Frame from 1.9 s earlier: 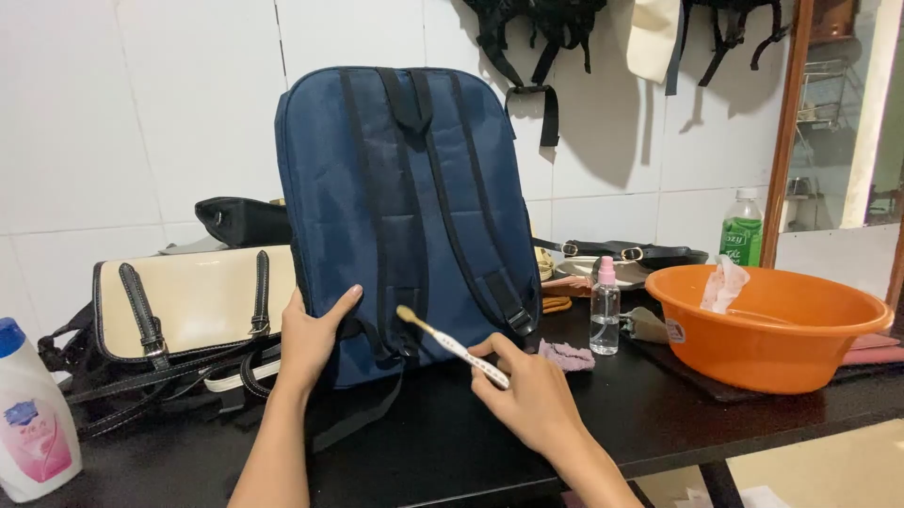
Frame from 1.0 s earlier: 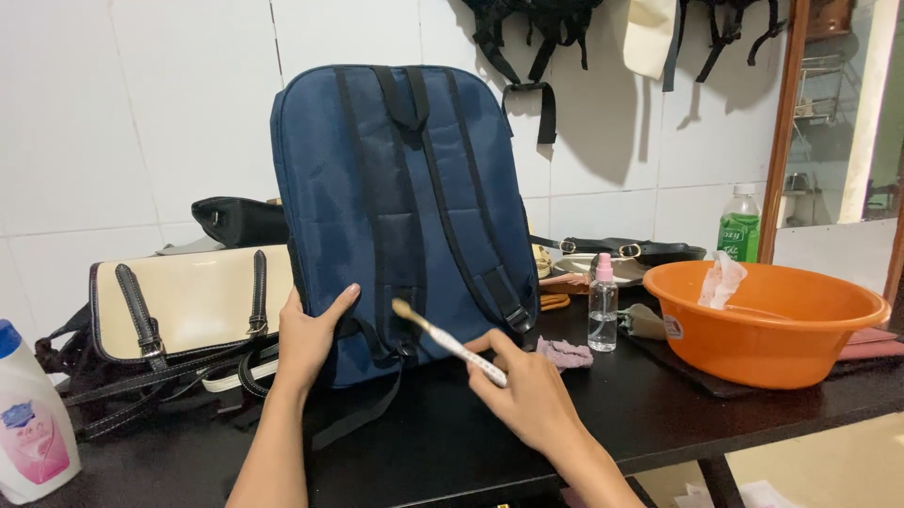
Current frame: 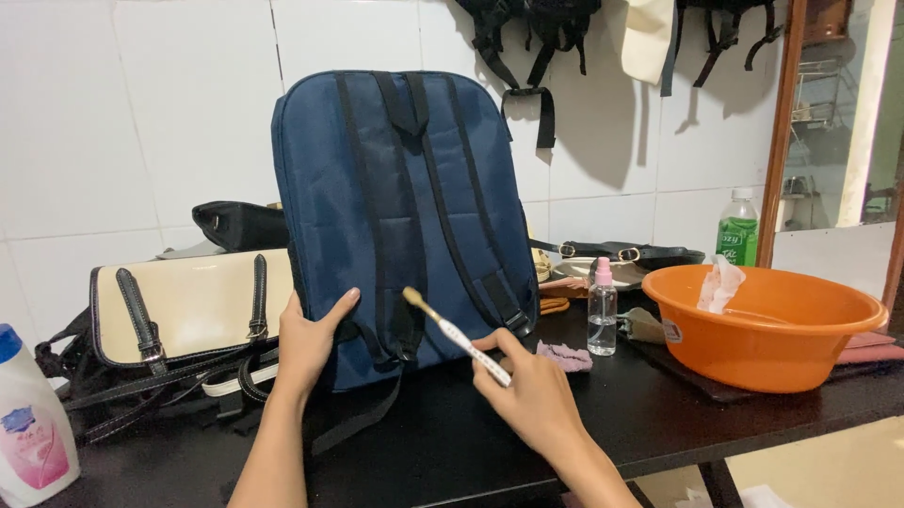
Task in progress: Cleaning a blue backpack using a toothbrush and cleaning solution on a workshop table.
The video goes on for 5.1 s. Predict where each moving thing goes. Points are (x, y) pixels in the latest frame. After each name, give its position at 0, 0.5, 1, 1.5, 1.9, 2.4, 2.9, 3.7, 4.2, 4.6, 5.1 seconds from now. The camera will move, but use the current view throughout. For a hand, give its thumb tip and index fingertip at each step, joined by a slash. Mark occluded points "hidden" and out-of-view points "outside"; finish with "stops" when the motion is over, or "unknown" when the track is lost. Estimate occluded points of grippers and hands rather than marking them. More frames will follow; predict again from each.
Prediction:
blue backpack: (404, 226) (404, 227) (405, 225) (403, 222) (404, 222) (406, 224) (403, 239) (420, 271) (429, 295) stops
white toothbrush: (456, 336) (455, 346) (457, 368) (465, 394) (465, 395) (459, 398) (460, 401) (449, 410) (445, 429) (478, 423) (738, 251)
left hand: (354, 292)/(328, 275) (355, 292)/(330, 278) (355, 290)/(331, 277) (355, 291)/(329, 272) (356, 291)/(327, 271) (302, 270)/(275, 257) (332, 467)/(328, 456) (341, 487)/(347, 459) (367, 478)/(353, 441) (359, 478)/(345, 443) (345, 487)/(347, 460)
right hand: (477, 370)/(474, 359) (477, 384)/(473, 372) (481, 389)/(478, 384) (492, 414)/(483, 408) (491, 415)/(486, 414) (491, 421)/(484, 419) (481, 412)/(484, 416) (471, 418)/(465, 421) (471, 446)/(464, 441) (503, 439)/(494, 429) (737, 254)/(745, 251)

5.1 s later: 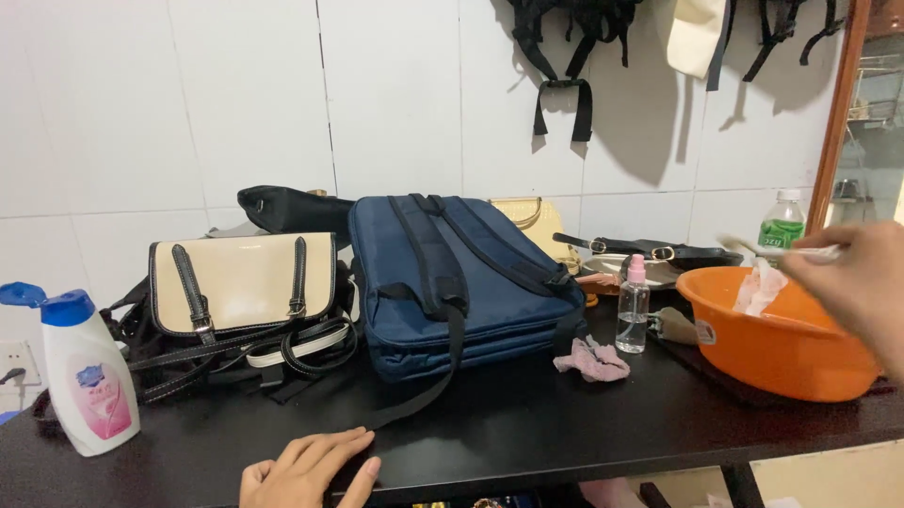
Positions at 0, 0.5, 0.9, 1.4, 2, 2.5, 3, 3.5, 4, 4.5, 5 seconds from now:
white toothbrush: (784, 253) (789, 274) (742, 254) (748, 261) (523, 342) (475, 435) (476, 433) (448, 451) (448, 457) (514, 371) (534, 335)
left hand: (376, 459)/(378, 435) (369, 464)/(371, 437) (365, 463)/(370, 448) (368, 479)/(372, 459) (368, 500)/(368, 471) (376, 500)/(368, 465) (375, 503)/(366, 464) (374, 506)/(365, 466) (376, 503)/(365, 464) (376, 505)/(370, 468) (348, 467)/(355, 437)
right hand: (784, 256)/(792, 253) (770, 248)/(805, 281) (724, 230)/(762, 258) (723, 241)/(766, 266) (556, 345)/(542, 330) (495, 442)/(485, 430) (497, 447)/(483, 436) (469, 467)/(458, 459) (466, 472)/(454, 461) (533, 390)/(531, 381) (559, 337)/(549, 341)

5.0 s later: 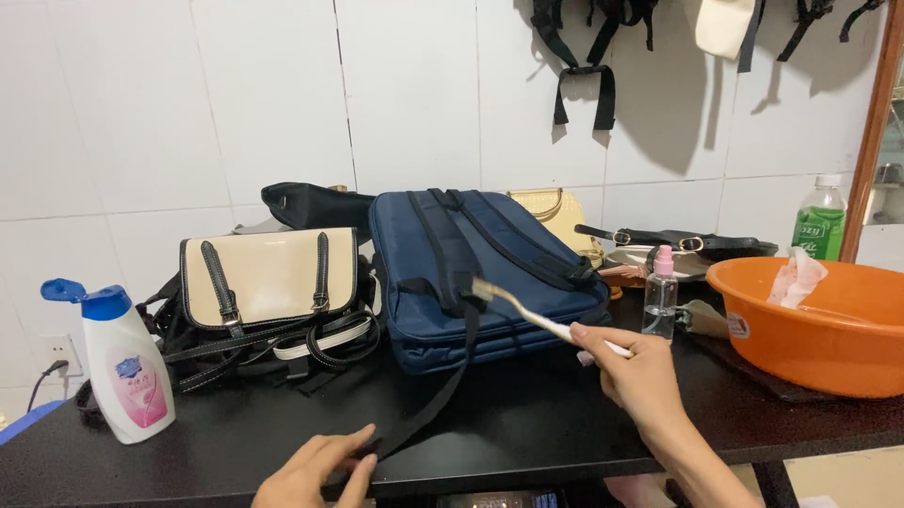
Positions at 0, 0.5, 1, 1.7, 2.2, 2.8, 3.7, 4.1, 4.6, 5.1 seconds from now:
white toothbrush: (554, 327) (544, 338) (530, 343) (526, 349) (525, 352) (514, 367) (448, 431) (488, 390) (484, 393) (464, 428)
left hand: (370, 457)/(376, 427) (370, 456)/(371, 435) (331, 438)/(350, 417) (328, 450)/(346, 433) (325, 452)/(344, 435) (326, 452)/(347, 437) (333, 452)/(354, 437) (333, 451)/(353, 434) stops
right hand: (579, 330)/(569, 333) (571, 339)/(559, 346) (553, 354)/(546, 361) (548, 366)/(542, 360) (548, 370)/(541, 371) (539, 382)/(536, 389) (480, 441)/(469, 437) (515, 405)/(508, 407) (510, 412)/(511, 417) (497, 440)/(487, 432)

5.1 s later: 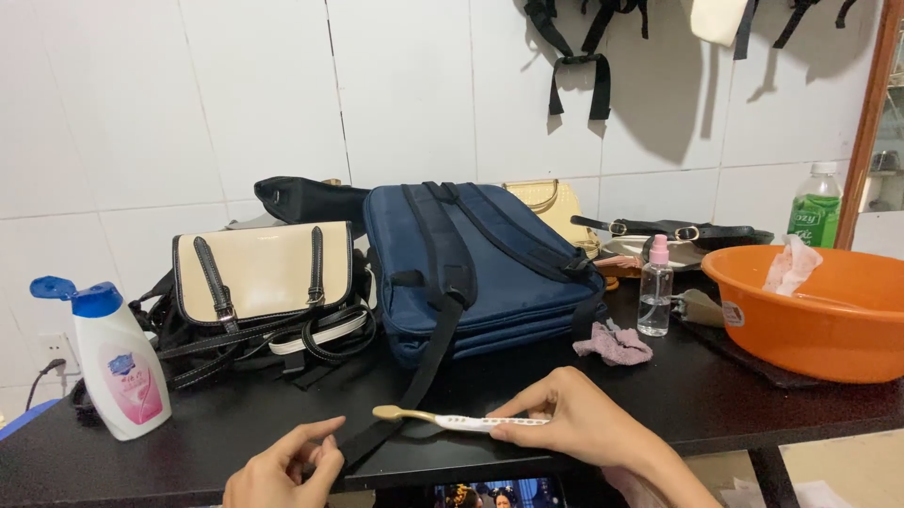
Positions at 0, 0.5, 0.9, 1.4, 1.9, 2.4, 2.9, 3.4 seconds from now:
white toothbrush: (462, 422) (508, 371) (538, 324) (550, 330) (578, 328) (832, 236) (807, 266) (788, 241)
left hand: (327, 450)/(345, 428) (319, 450)/(338, 432) (328, 445)/(342, 428) (362, 290)/(365, 301) (387, 281)/(387, 293) (381, 285)/(387, 296) stops
right hand: (496, 433)/(485, 426) (534, 391)/(525, 386) (552, 343)/(548, 346) (571, 358)/(571, 355) (588, 354)/(591, 350) (834, 245)/(853, 246) (777, 259)/(814, 288) (764, 220)/(787, 262)

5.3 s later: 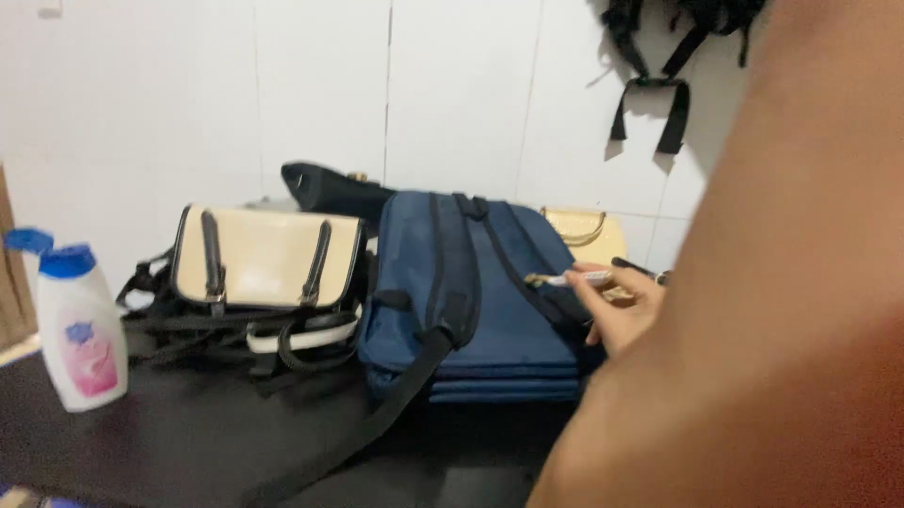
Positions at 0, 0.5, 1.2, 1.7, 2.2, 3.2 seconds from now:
blue backpack: (473, 296) (473, 296) (473, 296) (492, 299) stops
white toothbrush: (568, 279) (573, 273) (579, 267) (548, 333) (574, 371) (564, 397)
right hand: (570, 278)/(583, 258) (567, 255)/(580, 236) (595, 266)/(591, 267) (565, 331)/(562, 334) (590, 390)/(584, 384) (582, 423)/(588, 435)

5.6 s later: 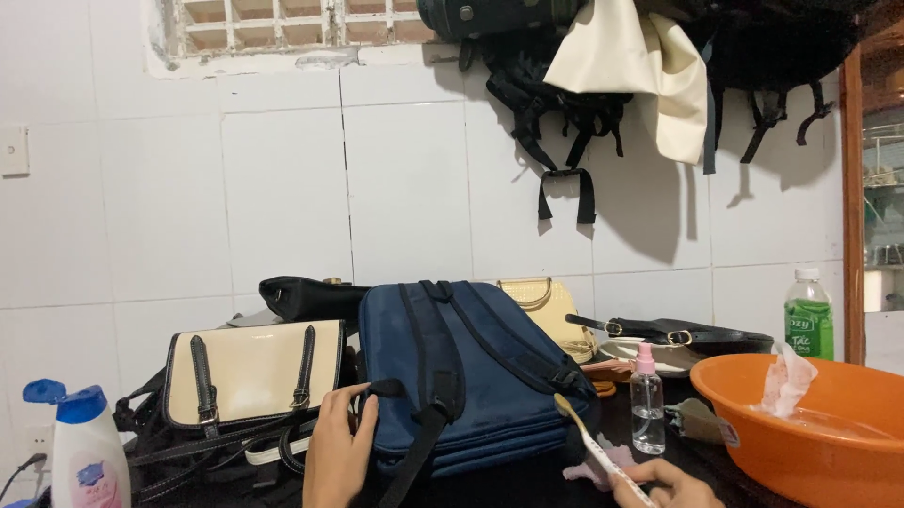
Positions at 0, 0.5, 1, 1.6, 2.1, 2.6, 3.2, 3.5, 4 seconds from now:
white toothbrush: hidden (552, 417) (535, 439) (547, 430) (519, 446) (561, 425) (510, 447) (558, 419) (548, 419)

